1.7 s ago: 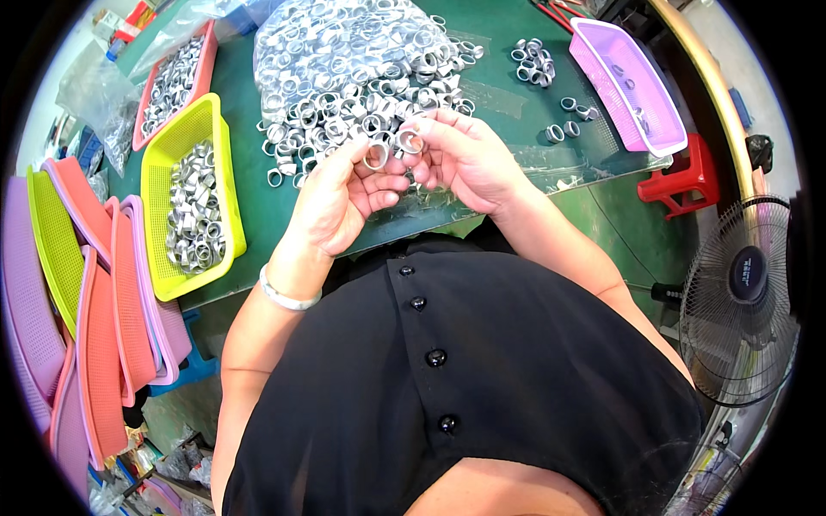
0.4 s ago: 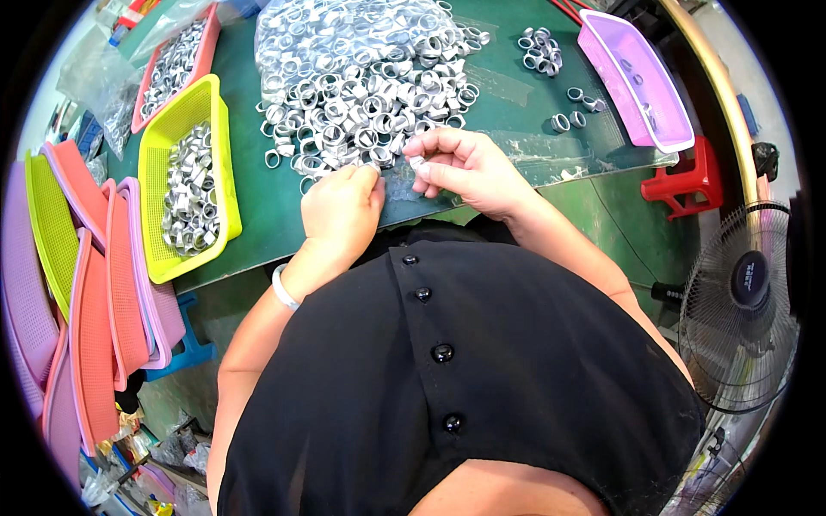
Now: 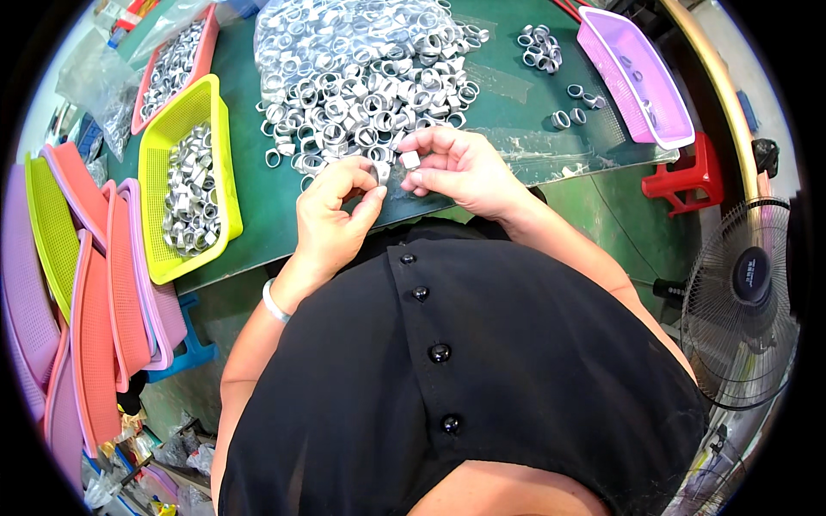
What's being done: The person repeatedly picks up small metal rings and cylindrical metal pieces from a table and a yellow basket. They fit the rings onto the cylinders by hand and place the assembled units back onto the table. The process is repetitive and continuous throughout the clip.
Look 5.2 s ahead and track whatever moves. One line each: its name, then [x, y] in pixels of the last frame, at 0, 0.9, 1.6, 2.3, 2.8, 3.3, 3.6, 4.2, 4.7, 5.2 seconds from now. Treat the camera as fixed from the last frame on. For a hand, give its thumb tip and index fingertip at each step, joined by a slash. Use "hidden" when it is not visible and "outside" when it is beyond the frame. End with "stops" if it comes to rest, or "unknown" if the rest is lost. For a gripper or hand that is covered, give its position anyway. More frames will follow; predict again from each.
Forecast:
silver metal ring: [381, 172] [347, 184] hidden hidden hidden hidden hidden hidden hidden hidden
silver metal ring: hidden hidden [336, 179] [336, 172] [345, 174] [338, 165] [332, 170] [357, 181] [251, 165] hidden
silver metal ring: hidden hidden hidden [382, 150] [390, 146] [393, 146] [390, 151] [377, 167] hidden hidden
left hand: [378, 189]/[372, 185] [328, 165]/[350, 160] [336, 191]/[326, 184] [315, 142]/[351, 159] [337, 161]/[369, 146] [307, 151]/[360, 161] [307, 149]/[354, 174] [373, 196]/[360, 169] [259, 162]/[259, 147] [342, 189]/[329, 182]
right hand: [415, 177]/[401, 150] [392, 162]/[382, 148] [388, 162]/[382, 153] [393, 139]/[375, 137] [404, 127]/[394, 139] [406, 130]/[396, 140] [402, 137]/[393, 142] [388, 176]/[378, 141] [389, 150]/[381, 126] [378, 147]/[374, 137]

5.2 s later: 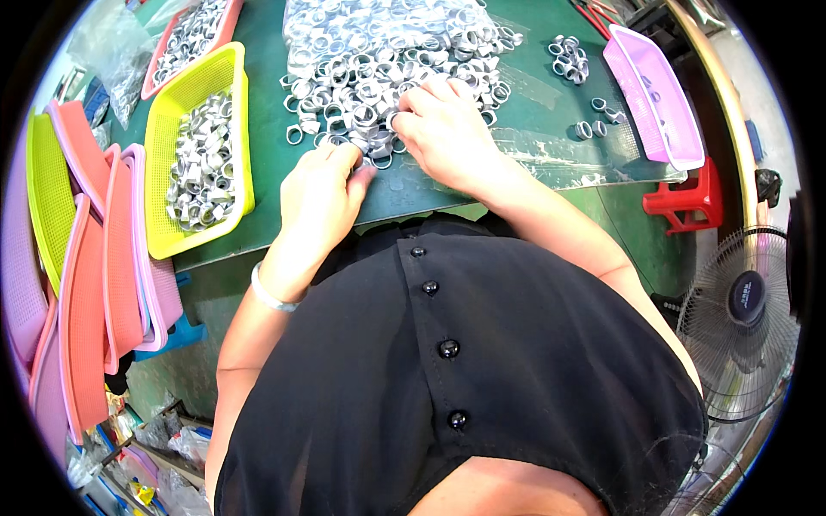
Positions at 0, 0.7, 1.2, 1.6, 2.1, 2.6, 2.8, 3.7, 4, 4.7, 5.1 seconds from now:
silver metal ring: [363, 164] [376, 148] [375, 143] [372, 159] [318, 188] hidden hidden hidden hidden hidden hidden
silver metal ring: hidden hidden hidden hidden [364, 169] [362, 185] [360, 186] [381, 171] [377, 166] [373, 167] hidden
silver metal ring: hidden hidden hidden hidden [383, 157] [390, 164] [389, 164] [402, 164] [402, 159] [396, 155] [332, 160]
left hand: [366, 173]/[354, 164] [381, 171]/[374, 158] [379, 153]/[382, 133] [350, 135]/[383, 147] [354, 178]/[347, 170] [367, 197]/[357, 186] [365, 194]/[354, 175] [383, 186]/[379, 161] [364, 166]/[374, 153] [356, 151]/[386, 154] [317, 160]/[318, 149]
right hand: [407, 135]/[405, 124] [416, 156]/[398, 126] [419, 137]/[401, 128] [413, 141]/[398, 140] [398, 167]/[392, 149] [408, 175]/[399, 162] [406, 175]/[390, 154] [408, 138]/[397, 153] [413, 135]/[403, 152] [406, 137]/[403, 157] [386, 150]/[390, 161]

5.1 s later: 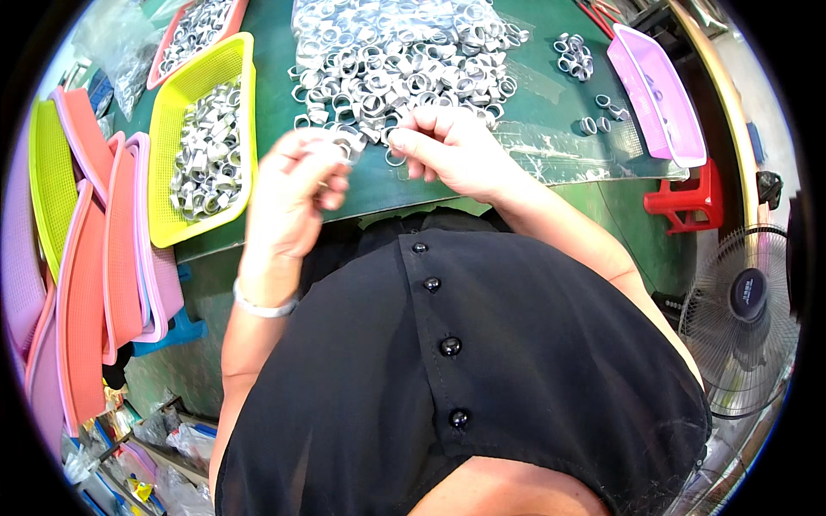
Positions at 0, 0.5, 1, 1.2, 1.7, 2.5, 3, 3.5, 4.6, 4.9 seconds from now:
silver metal ring: hidden [340, 155] [357, 147] [352, 155] [360, 171] [357, 162] [372, 167] [380, 162] hidden hidden
silver metal ring: [395, 156] [395, 156] [393, 158] [388, 166] [389, 173] [395, 161] [407, 151] [417, 149] hidden hidden
left hand: [325, 147]/[326, 137] [314, 143]/[300, 121] [347, 143]/[349, 136] [350, 152]/[358, 141] [359, 173]/[368, 156] [364, 160]/[373, 155] [392, 183]/[380, 154] [365, 138]/[387, 143] [372, 115]/[364, 106] [378, 116]/[366, 111]
right hand: [395, 139]/[398, 150] [386, 170]/[401, 146] [398, 174]/[400, 155] [400, 177]/[399, 165] [392, 186]/[398, 165] [399, 167]/[390, 155] [412, 162]/[406, 147] [425, 132]/[419, 157] [394, 88]/[376, 81] [405, 79]/[394, 71]

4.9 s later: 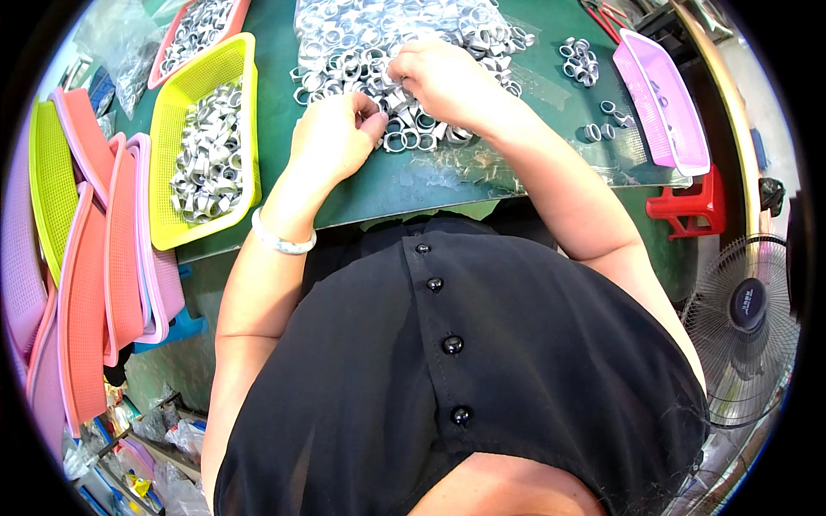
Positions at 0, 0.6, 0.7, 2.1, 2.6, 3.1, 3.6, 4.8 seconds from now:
silver metal ring: hidden [375, 90] [379, 90] [381, 122] hidden hidden hidden hidden
silver metal ring: hidden [399, 87] [398, 90] [392, 130] hidden hidden hidden hidden
silver metal ring: hidden hidden hidden hidden hidden [372, 130] [387, 115] hidden
silver metal ring: hidden hidden hidden hidden hidden [409, 96] [405, 122] hidden
left hand: [381, 120]/[369, 114] [363, 82]/[369, 90] [365, 83]/[373, 93] [366, 97]/[395, 112] [218, 103]/[202, 90] [370, 128]/[370, 116] [384, 128]/[377, 91] [371, 137]/[366, 122]
right hand: [408, 83]/[397, 75] [412, 101]/[402, 91] [410, 103]/[399, 94] [415, 107]/[397, 108] [416, 103]/[414, 89] [417, 110]/[419, 104] [414, 145]/[415, 132] [409, 108]/[405, 94]

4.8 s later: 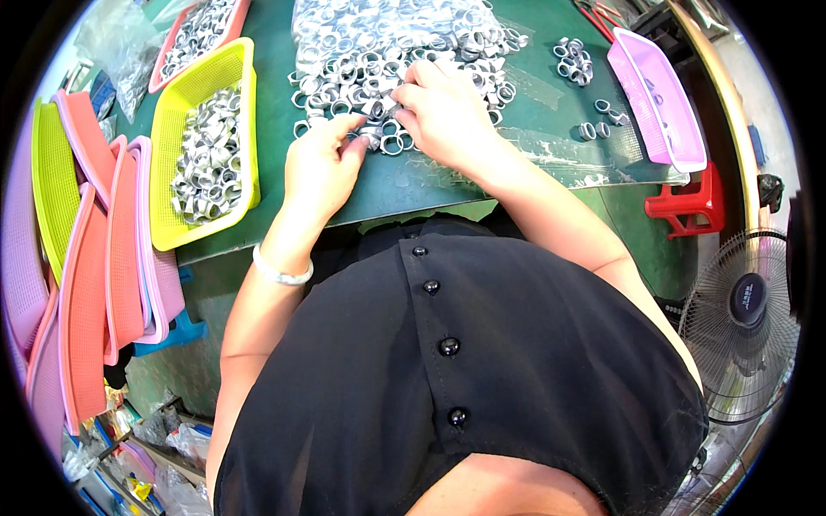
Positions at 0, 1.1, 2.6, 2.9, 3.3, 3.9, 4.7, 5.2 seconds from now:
silver metal ring: [369, 134] [380, 119] hidden hidden hidden hidden hidden hidden
silver metal ring: hidden [399, 119] [185, 144] hidden hidden hidden hidden hidden
silver metal ring: hidden hidden [371, 143] [371, 143] [376, 137] [382, 127] [322, 170] hidden
silver metal ring: hidden hidden [390, 145] [395, 141] [402, 135] [400, 122] hidden hidden
silver metal ring: hidden hidden hidden hidden hidden hidden [351, 142] [340, 161]
left hand: [368, 139]/[362, 124] [377, 136]/[373, 111] [201, 124]/[202, 113] [332, 154]/[349, 128] [367, 151]/[367, 138] [387, 137]/[383, 120] [314, 132]/[332, 145] [342, 176]/[333, 165]
right hand: [404, 110]/[401, 97] [405, 133]/[390, 108] [400, 152]/[399, 130] [394, 158]/[397, 137] [403, 146]/[399, 123] [414, 126]/[399, 118] [401, 130]/[389, 124] [369, 155]/[365, 149]

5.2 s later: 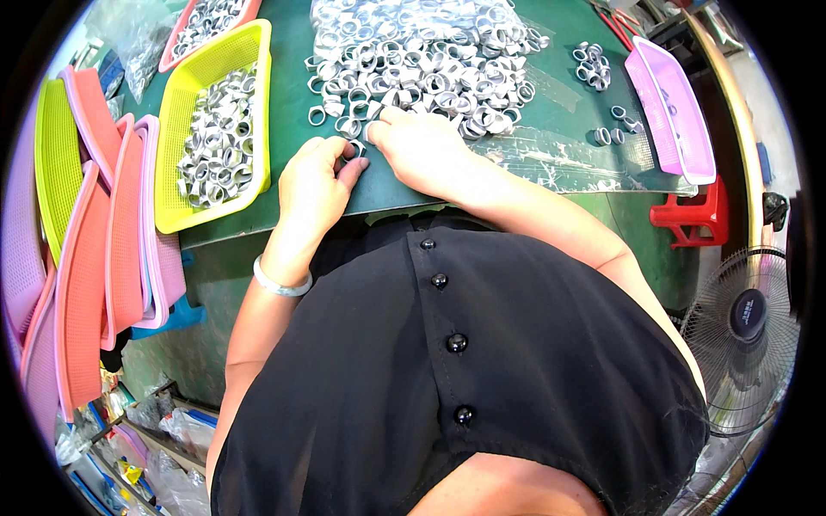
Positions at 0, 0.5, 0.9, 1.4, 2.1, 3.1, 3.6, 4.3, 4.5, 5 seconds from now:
silver metal ring: [355, 150] [362, 141] [360, 131] [362, 137] [388, 158] hidden hidden hidden hidden hidden
silver metal ring: [370, 132] [380, 137] [409, 180] [404, 178] [401, 143] hidden hidden hidden hidden hidden
silver metal ring: hidden hidden hidden hidden [330, 144] [332, 150] [382, 154] [412, 153] [406, 162] hidden
silver metal ring: hidden hidden hidden hidden hidden [410, 164] [409, 155] [441, 146] [418, 169] hidden
left hand: [356, 165]/[347, 154] [358, 158]/[354, 154] [364, 143]/[357, 140] [365, 151]/[360, 119] [375, 134]/[401, 141] [336, 151]/[328, 144] [386, 163]/[386, 130] [397, 120]/[418, 155] [400, 121]/[422, 146] [423, 151]/[419, 142]
right hand: [385, 145]/[380, 139] [397, 144]/[389, 134] [394, 155]/[380, 134] [413, 185]/[398, 167] [411, 130]/[402, 133] [423, 170]/[425, 165] [423, 169]/[411, 136] [452, 136]/[435, 135] [455, 143]/[438, 133] [466, 145]/[460, 125]

